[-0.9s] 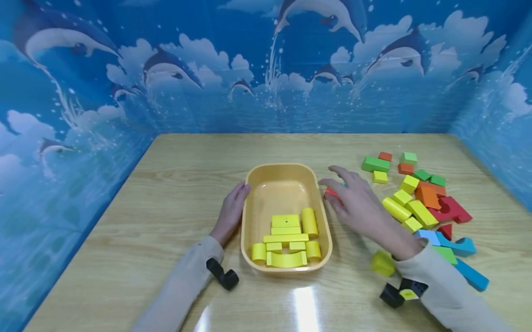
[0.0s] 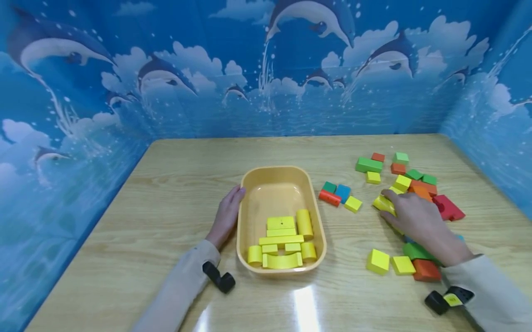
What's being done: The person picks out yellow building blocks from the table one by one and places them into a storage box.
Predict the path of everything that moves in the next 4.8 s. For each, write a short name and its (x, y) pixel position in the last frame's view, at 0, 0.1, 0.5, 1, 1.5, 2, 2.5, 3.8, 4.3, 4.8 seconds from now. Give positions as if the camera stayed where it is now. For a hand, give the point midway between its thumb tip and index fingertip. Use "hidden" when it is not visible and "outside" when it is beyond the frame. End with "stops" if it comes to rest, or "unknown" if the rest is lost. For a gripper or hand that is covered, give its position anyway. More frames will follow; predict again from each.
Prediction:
yellow cylinder block: (385, 205) (384, 205) (383, 200) (293, 191) (252, 227) stops
yellow cube block: (396, 191) (396, 191) (396, 191) (396, 191) (396, 191) (396, 191) (396, 191) (392, 201) (336, 185) (276, 208)
right hand: (381, 205) (378, 204) (374, 199) (288, 188) (253, 215) (253, 219) (340, 188) (387, 202) (329, 185) (268, 209)

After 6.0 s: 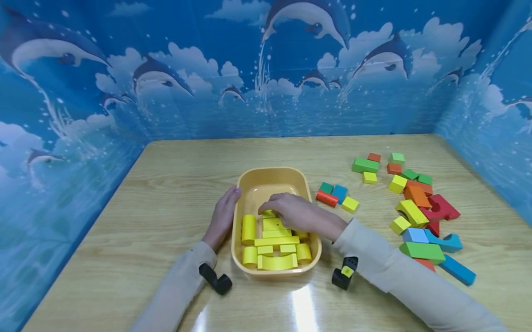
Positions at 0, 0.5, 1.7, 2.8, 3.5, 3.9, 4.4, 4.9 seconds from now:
yellow cube block: (397, 184) (397, 184) (394, 184) (285, 208) (282, 211) stops
right hand: (267, 214) (315, 184) (388, 183) (277, 209) (275, 206) (274, 205) (358, 176) (352, 179)

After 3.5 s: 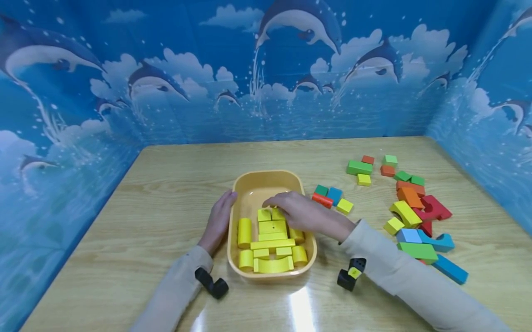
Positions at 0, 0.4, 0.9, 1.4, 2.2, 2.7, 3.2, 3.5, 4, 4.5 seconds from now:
flat yellow square block: (364, 180) (364, 180) (360, 178) (354, 178) (289, 213) (289, 222) (288, 225) (286, 227) hidden hidden
right hand: (270, 208) (270, 208) (352, 178) (346, 181) (289, 214) (288, 223) (288, 228) (286, 229) (272, 228) (266, 234)

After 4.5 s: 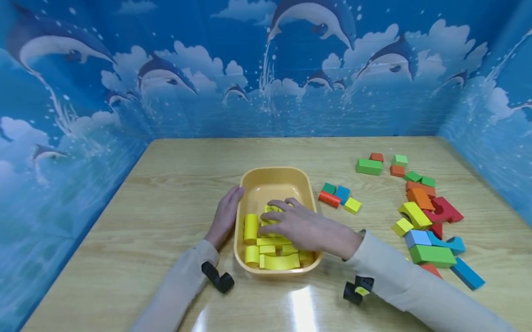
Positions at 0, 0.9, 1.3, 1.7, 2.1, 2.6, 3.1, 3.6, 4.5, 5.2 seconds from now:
flat yellow square block: (352, 205) (350, 204) (333, 187) (256, 218) (258, 221) (257, 222) (261, 211) stops
small yellow square block: (403, 227) (403, 227) (403, 227) (403, 227) (403, 227) (403, 227) (403, 227) (403, 227) (401, 227) (289, 224)
right hand: (273, 231) (346, 203) (322, 194) (249, 224) (250, 225) (252, 226) (262, 208) (261, 205) (392, 230) (280, 227)

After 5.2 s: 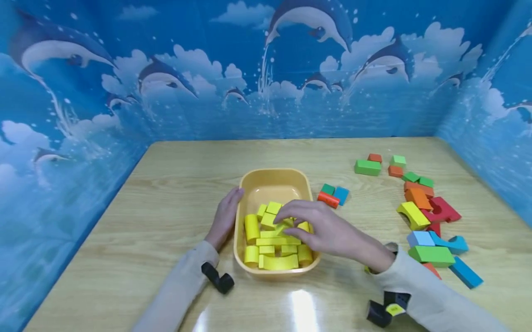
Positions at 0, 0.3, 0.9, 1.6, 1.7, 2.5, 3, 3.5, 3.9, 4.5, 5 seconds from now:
small yellow square block: (288, 222) (259, 209) stops
yellow arch block: (414, 215) (414, 215) (414, 215) (414, 215) (411, 214) (306, 193) (283, 195) (280, 190) stops
yellow cube block: (377, 263) (377, 263) (377, 263) (377, 263) (377, 263) (377, 263) (377, 263) (377, 263) (380, 260) (324, 209) (291, 201)
right hand: (280, 226) (275, 227) (378, 220) (412, 216) (408, 216) (307, 198) (295, 202) (354, 245) (375, 264) (320, 211) (304, 202)

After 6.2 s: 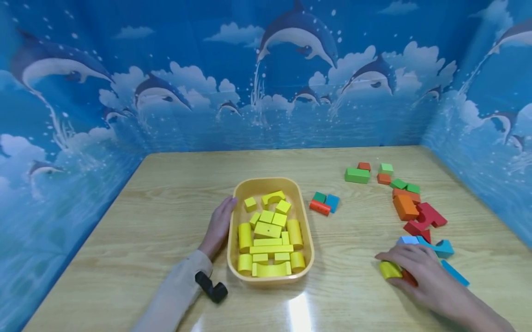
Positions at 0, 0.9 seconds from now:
flat yellow square block: (391, 269) (281, 201)
right hand: (382, 271) (281, 196)

